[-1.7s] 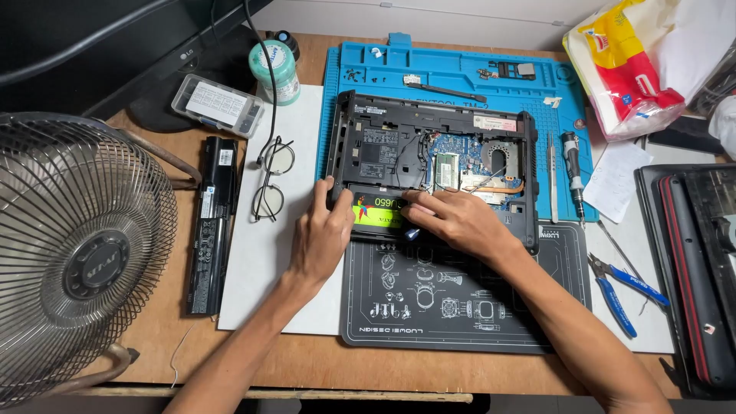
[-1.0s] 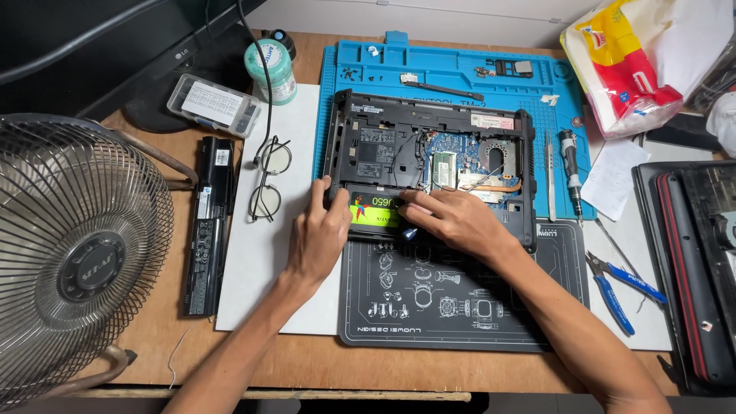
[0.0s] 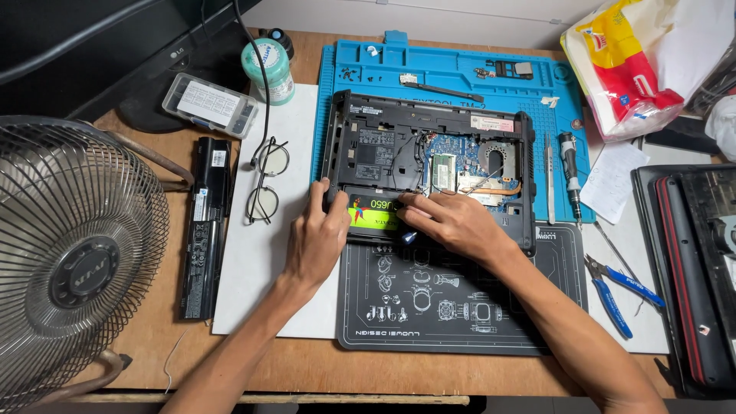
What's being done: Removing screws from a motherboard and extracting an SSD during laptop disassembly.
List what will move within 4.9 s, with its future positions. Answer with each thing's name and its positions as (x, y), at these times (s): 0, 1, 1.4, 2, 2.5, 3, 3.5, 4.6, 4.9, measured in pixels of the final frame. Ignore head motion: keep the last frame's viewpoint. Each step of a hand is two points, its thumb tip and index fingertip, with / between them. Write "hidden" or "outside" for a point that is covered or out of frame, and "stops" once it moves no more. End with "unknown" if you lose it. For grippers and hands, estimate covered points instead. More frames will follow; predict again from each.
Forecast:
green and black SSD in caddy: (375, 215) (372, 214) (374, 214) (366, 211) (341, 199) (300, 178) (295, 174) (303, 184) (302, 184)
long screwdriver with black and blue handle: (450, 207) (448, 209) (456, 209) (452, 224) (460, 230) (446, 200) (434, 205) (417, 222) (417, 223)
left hand: (339, 209)/(344, 207) (339, 204)/(342, 208) (342, 202)/(342, 211) (352, 212)/(322, 197) (330, 196)/(321, 172) (287, 167)/(297, 153) (303, 180)/(291, 153) (312, 186)/(305, 164) (312, 187)/(304, 163)
right hand: (409, 216)/(413, 217) (417, 208)/(406, 211) (422, 205)/(411, 209) (407, 228)/(406, 229) (421, 252)/(411, 242) (442, 231)/(438, 229) (445, 229)/(446, 232) (439, 222)/(432, 217) (439, 223)/(430, 217)

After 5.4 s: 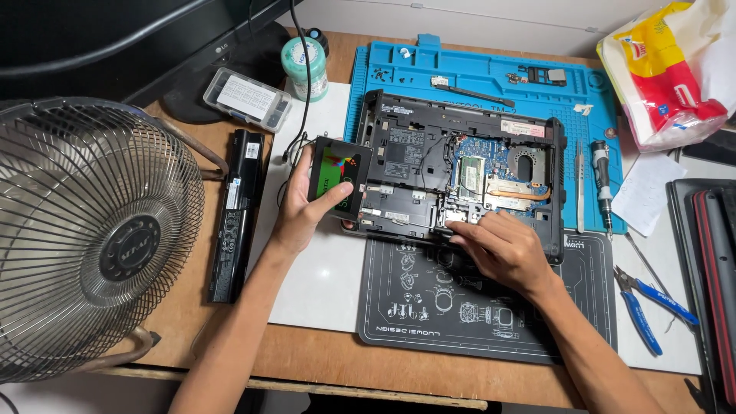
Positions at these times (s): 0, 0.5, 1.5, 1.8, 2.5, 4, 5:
long screwdriver with black and blue handle: (439, 229) (444, 228) (448, 214) (447, 215) (449, 216) (451, 215) (461, 205)
left hand: (341, 188)/(325, 148) (347, 195)/(328, 153) (354, 182)/(334, 141) (352, 182)/(332, 142) (354, 181)/(334, 142) (351, 182)/(334, 147) (358, 184)/(345, 146)
right hand: (456, 232)/(451, 228) (457, 232)/(455, 227) (461, 221)/(460, 207) (467, 218)/(462, 210) (467, 222)/(463, 213) (467, 220)/(467, 210) (481, 208)/(481, 200)

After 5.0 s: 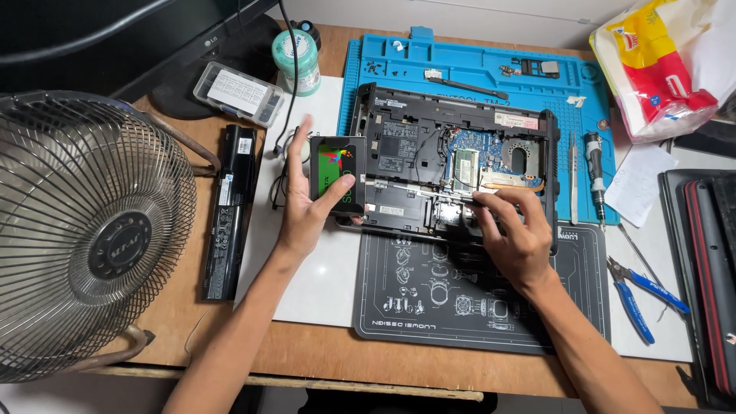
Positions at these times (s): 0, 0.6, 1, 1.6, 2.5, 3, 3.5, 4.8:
green and black SSD in caddy: (338, 175) (352, 179) (353, 180) (362, 192) (368, 195) (358, 193) (341, 181) (323, 198)
long screwdriver with black and blue handle: (455, 198) (453, 203) (453, 204) (436, 209) (420, 216) (443, 210) (461, 195) (448, 209)
left hand: (352, 178)/(338, 139) (377, 195)/(377, 185) (371, 191)/(371, 183) (384, 200)/(382, 197) (383, 203)/(383, 204) (372, 191)/(365, 153) (347, 171)/(331, 128) (333, 177)/(353, 155)
right hand: (475, 201)/(475, 193) (468, 206)/(466, 199) (467, 207)/(463, 200) (457, 224)/(450, 207) (445, 231)/(430, 215) (460, 220)/(459, 206) (474, 209)/(472, 197) (463, 219)/(460, 208)

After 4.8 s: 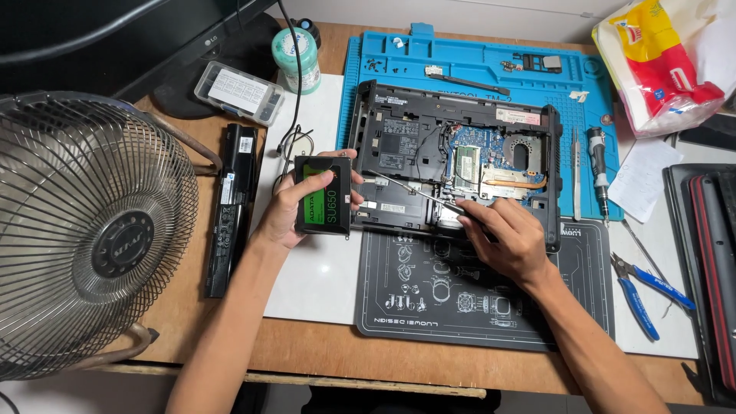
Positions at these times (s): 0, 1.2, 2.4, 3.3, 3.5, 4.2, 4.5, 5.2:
green and black SSD in caddy: (323, 195) (328, 205) (332, 209) (336, 209) (338, 210) (338, 209) (339, 210) (336, 203)
left hand: (333, 175)/(353, 152) (341, 187)/(354, 183) (352, 194)/(359, 188) (355, 193)/(361, 187) (357, 194)/(361, 189) (357, 193)/(358, 187) (357, 193)/(359, 186) (352, 187)/(361, 172)
right hand: (464, 216)/(460, 204) (460, 220)/(455, 210) (463, 210)/(459, 206) (466, 201)/(464, 191) (462, 206)/(465, 190) (461, 206)/(463, 196) (460, 209)/(464, 195) (463, 201)/(464, 191)

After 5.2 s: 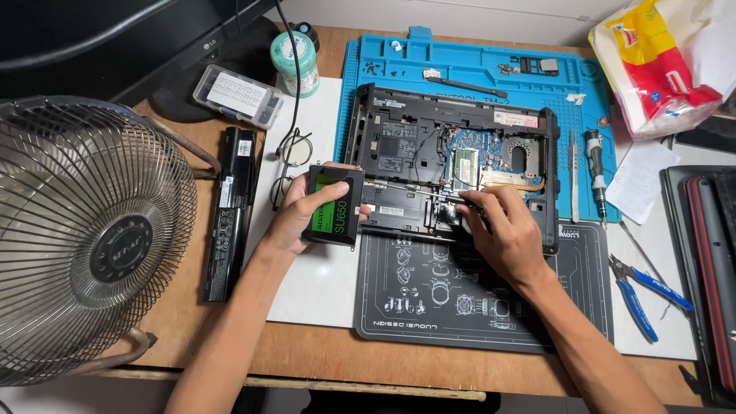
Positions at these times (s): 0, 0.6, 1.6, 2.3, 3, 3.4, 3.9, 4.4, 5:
green and black SSD in caddy: (333, 205) (341, 217) (359, 230) (327, 175) (351, 179) (322, 186) (333, 195) stops
long screwdriver with black and blue handle: (453, 198) (453, 200) (427, 221) (446, 211) (462, 209) (451, 204) stops
left hand: (350, 189)/(359, 174) (363, 194)/(364, 172) (382, 211)/(379, 202) (319, 156)/(327, 160) (345, 179)/(337, 163) (334, 169)/(336, 164) (351, 178)/(348, 167) (350, 181)/(351, 166) (352, 189)/(354, 173)
right hand: (461, 203)/(461, 193) (462, 205)/(461, 194) (438, 230)/(435, 217) (456, 222)/(452, 208) (471, 224)/(464, 207) (456, 213)/(456, 202) (455, 210)/(451, 201) stops

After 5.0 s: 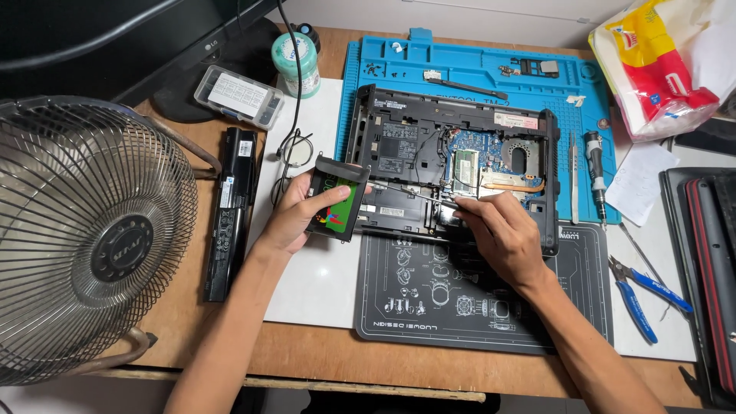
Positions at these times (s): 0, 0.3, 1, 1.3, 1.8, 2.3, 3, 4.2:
green and black SSD in caddy: (337, 199) (338, 199) (337, 198) (339, 198) (339, 199) (340, 200) (340, 197) (351, 208)
long screwdriver with black and blue handle: (449, 205) (450, 204) (449, 201) (452, 201) (452, 201) (454, 201) (460, 195) (428, 215)
left hand: (353, 191)/(355, 174) (357, 191)/(358, 175) (344, 190)/(347, 175) (357, 189)/(360, 173) (346, 191)/(348, 177) (356, 193)/(361, 171) (350, 187)/(329, 135) (373, 199)/(374, 198)
right hand: (460, 208)/(456, 202) (453, 209)/(459, 186) (460, 206)/(460, 197) (458, 209)/(458, 200) (464, 206)/(459, 200) (461, 206)/(462, 195) (466, 199)/(468, 191) (450, 226)/(438, 212)

